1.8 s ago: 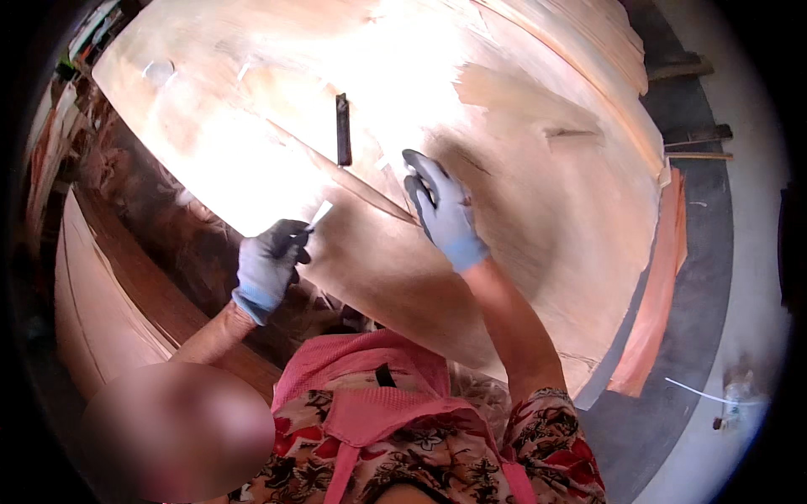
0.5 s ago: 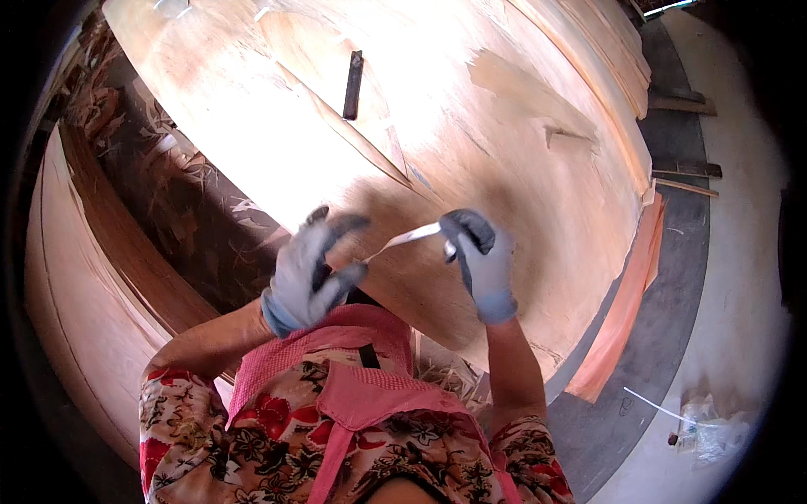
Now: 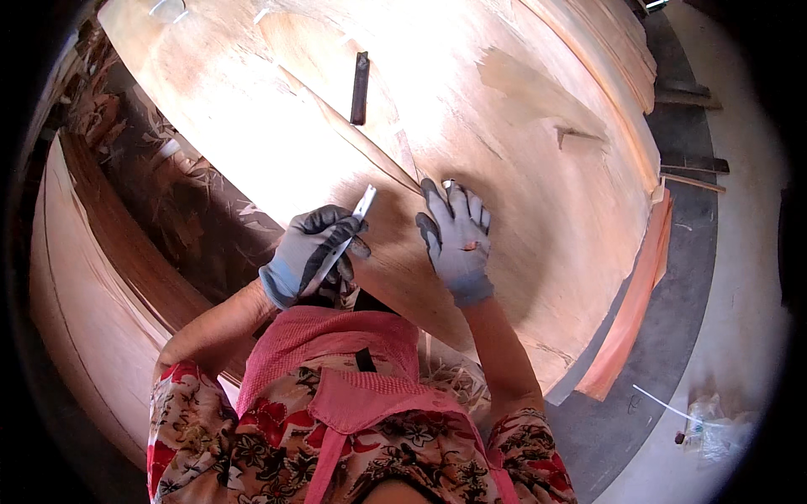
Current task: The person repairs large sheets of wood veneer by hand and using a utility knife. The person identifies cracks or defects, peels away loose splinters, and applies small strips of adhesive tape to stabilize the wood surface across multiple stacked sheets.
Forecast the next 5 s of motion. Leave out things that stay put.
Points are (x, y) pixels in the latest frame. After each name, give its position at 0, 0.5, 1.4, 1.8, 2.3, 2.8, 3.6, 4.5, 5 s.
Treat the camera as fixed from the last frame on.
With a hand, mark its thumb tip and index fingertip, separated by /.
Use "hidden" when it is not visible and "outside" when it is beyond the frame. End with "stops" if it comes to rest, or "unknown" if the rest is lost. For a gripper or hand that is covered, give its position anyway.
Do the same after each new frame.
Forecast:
black utility knife: (359, 88) (359, 88) (359, 88) (359, 88) (368, 84) (389, 109) (576, 153) (579, 206) (508, 245)
white adhesive tape strip: (352, 227) (388, 213) (313, 234) hidden hidden hidden hidden hidden hidden
small wood veneer piece: (579, 136) (579, 136) (579, 136) (579, 136) (579, 136) (579, 136) (572, 133) (555, 209) (458, 255)
left hand: (351, 223)/(361, 226) (403, 206)/(409, 182) (290, 238)/(298, 245) (256, 379)/(246, 360) (201, 315)/(198, 303) (211, 322)/(204, 306) (430, 204)/(436, 163) (430, 204)/(444, 169) (456, 280)/(456, 262)
right hand: (429, 214)/(433, 185) (421, 218)/(432, 190) (415, 224)/(409, 194) (378, 78)/(416, 58) (365, 60)/(383, 53) (397, 70)/(396, 53) (569, 159)/(580, 140) (554, 200)/(550, 207) (479, 243)/(477, 234)

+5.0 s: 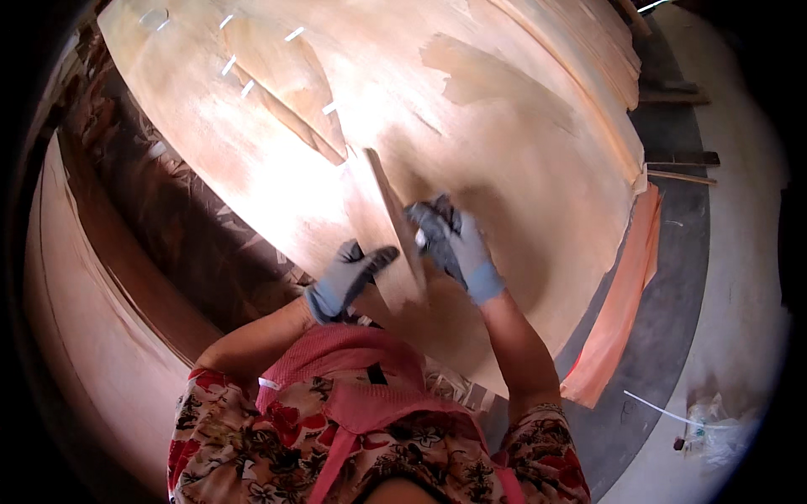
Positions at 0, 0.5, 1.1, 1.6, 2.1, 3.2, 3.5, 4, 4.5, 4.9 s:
black utility knife: (444, 219) hidden hidden (427, 238) (439, 166) (376, 156) (356, 150) (357, 163) (423, 204) (353, 141)
small wood veneer piece: (385, 229) (354, 249) (356, 244) (379, 242) (407, 179) (368, 153) (362, 159) (374, 159) stops
left hand: (389, 260)/(393, 243) (339, 277)/(344, 265) (330, 234)/(337, 226) (350, 251)/(359, 238) (322, 236)/(326, 211) (336, 147)/(334, 106) (333, 150)/(333, 106) (335, 148)/(332, 104) (363, 158)/(337, 102) (361, 160)/(337, 103)
right hand: (414, 220)/(417, 214) (372, 278)/(371, 272) (379, 269)/(380, 267) (403, 243)/(404, 241) (415, 174)/(425, 177) (391, 173)/(386, 153) (383, 172)/(361, 138) (383, 190)/(364, 156) (447, 214)/(422, 188) (385, 159)/(360, 140)

